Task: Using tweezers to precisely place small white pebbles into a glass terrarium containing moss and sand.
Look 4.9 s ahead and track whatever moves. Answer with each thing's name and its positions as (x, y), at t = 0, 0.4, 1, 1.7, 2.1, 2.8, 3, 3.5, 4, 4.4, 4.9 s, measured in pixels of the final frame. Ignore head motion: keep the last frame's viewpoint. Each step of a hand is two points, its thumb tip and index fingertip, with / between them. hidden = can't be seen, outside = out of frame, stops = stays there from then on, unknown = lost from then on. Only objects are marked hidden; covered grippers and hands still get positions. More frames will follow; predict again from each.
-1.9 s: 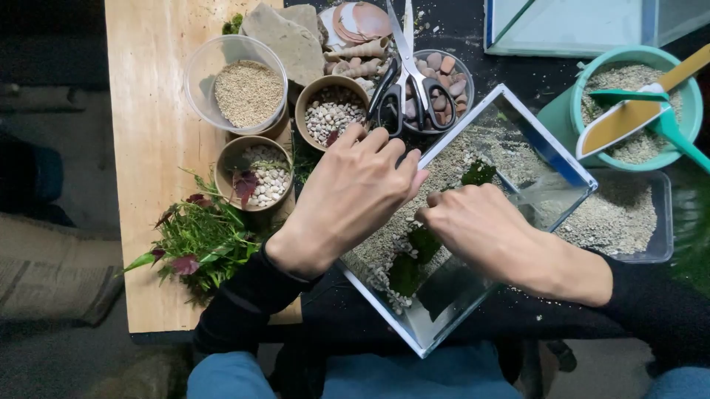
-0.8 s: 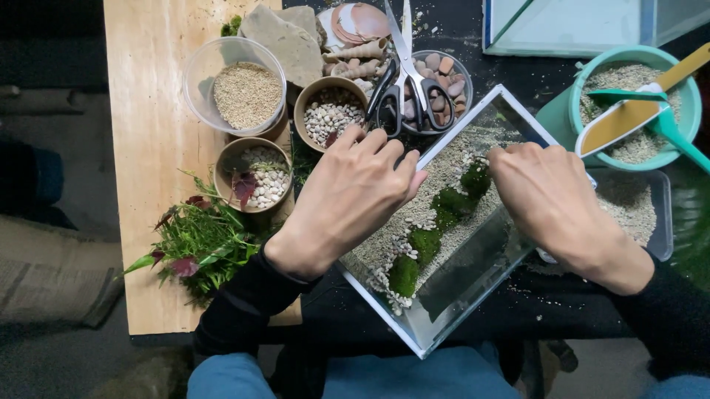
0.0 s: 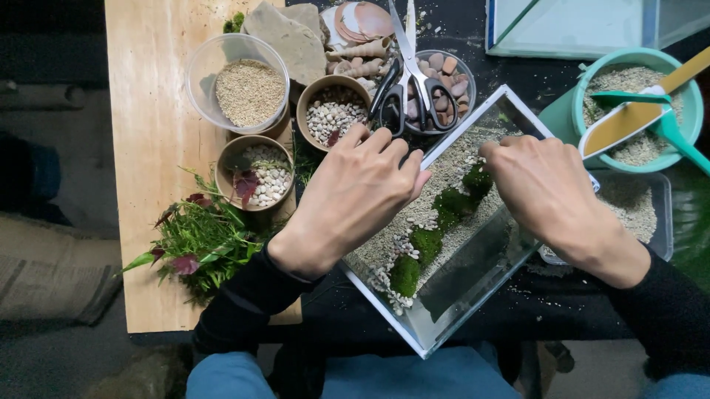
thin metal tweezers: (478, 163) (480, 162) (471, 165) (440, 202) (422, 222) hidden hidden hidden hidden hidden hidden
left hand: (423, 173)/(404, 169) (422, 174)/(404, 168) (425, 174)/(405, 169) (423, 174)/(406, 168) (422, 175)/(406, 165) (424, 175)/(408, 164) (424, 175)/(412, 156) (425, 175)/(408, 162) stops
right hand: (520, 159)/(513, 173) (520, 160)/(515, 179) (515, 160)/(508, 184) (492, 178)/(493, 194) (473, 213)/(455, 226) (499, 185)/(486, 192) (506, 181)/(482, 188) (496, 185)/(476, 189) (484, 176)/(477, 189) (464, 192)/(455, 204) (460, 217)/(439, 208)

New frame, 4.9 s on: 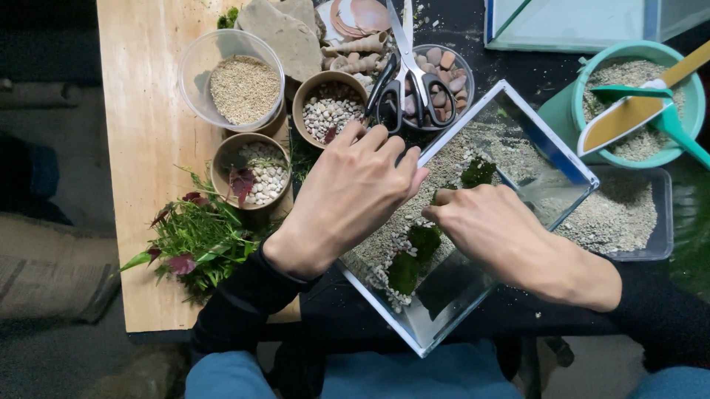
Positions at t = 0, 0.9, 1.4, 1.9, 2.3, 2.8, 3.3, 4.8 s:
right hand: (458, 214)/(437, 205) (505, 157)/(496, 163) (510, 155)/(502, 168) (488, 168)/(478, 174) (484, 163)/(490, 178) (473, 181)/(478, 193) (478, 188)/(454, 183) (478, 170)/(487, 187)

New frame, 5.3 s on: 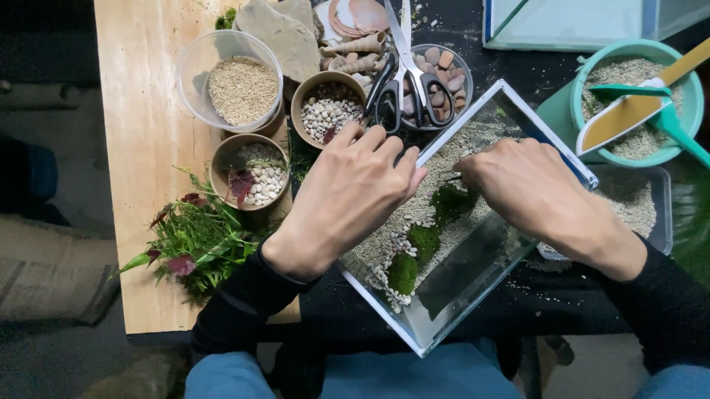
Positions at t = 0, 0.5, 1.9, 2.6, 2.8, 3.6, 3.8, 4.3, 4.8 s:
thin metal tweezers: (454, 178) (455, 180) hidden hidden hidden hidden hidden (423, 223) (420, 224)
right hand: (479, 172)/(492, 190) (494, 169)/(456, 160) (466, 202)/(431, 192) (480, 197)/(436, 178) (495, 179)/(472, 175) (479, 178)/(471, 188) (495, 178)/(461, 181) (472, 216)/(428, 203) (459, 220)/(430, 208)

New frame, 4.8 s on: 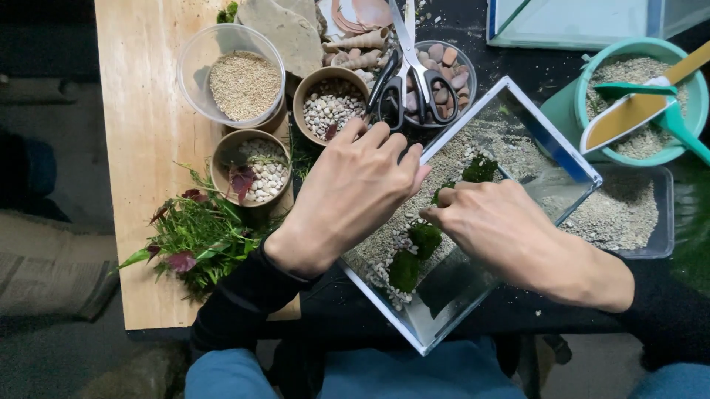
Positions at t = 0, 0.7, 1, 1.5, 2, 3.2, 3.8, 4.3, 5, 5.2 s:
right hand: (461, 218)/(432, 206) (493, 185)/(486, 180) (513, 165)/(497, 168) (473, 182)/(458, 178) (482, 189)/(452, 178) (445, 215)/(424, 213) (437, 217)/(428, 222) (427, 247)/(415, 239) (444, 213)/(428, 219) (434, 229)/(424, 237)

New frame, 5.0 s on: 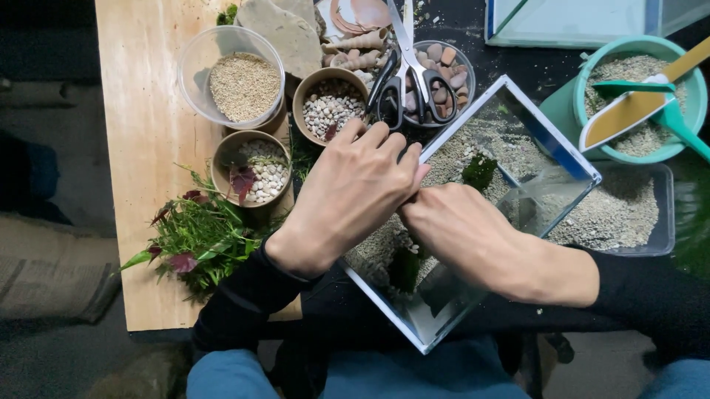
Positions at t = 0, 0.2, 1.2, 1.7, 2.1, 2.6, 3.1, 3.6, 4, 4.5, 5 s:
thin metal tweezers: hidden hidden hidden (453, 168) (451, 164) (470, 154) (489, 145) (493, 147) (496, 148) (491, 161) (489, 155)
left hand: (420, 168)/(404, 158) (420, 168)/(406, 155) (423, 169)/(403, 161) (421, 169)/(409, 150) stops
right hand: (444, 212)/(428, 218) (434, 229)/(424, 236) (478, 188)/(452, 178) (505, 171)/(485, 182) (499, 175)/(492, 180) (529, 146)/(509, 164) (526, 154)/(512, 163) (535, 149)/(515, 167) (543, 156)/(534, 176) (547, 168)/(530, 192) (536, 169)/(524, 191)

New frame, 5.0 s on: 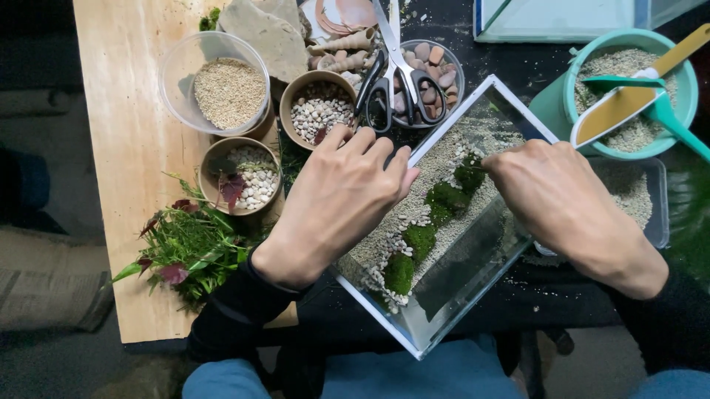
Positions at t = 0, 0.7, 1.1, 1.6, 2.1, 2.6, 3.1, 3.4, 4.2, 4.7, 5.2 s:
right hand: (528, 169)/(517, 191) (522, 153)/(505, 163) (514, 149)/(510, 171) (509, 146)/(506, 168) (513, 145)/(506, 164) (523, 172)/(498, 182) (526, 161)/(506, 171) (506, 148)/(491, 166) (518, 152)/(509, 166) (513, 145)/(509, 166) (535, 158)/(524, 175)

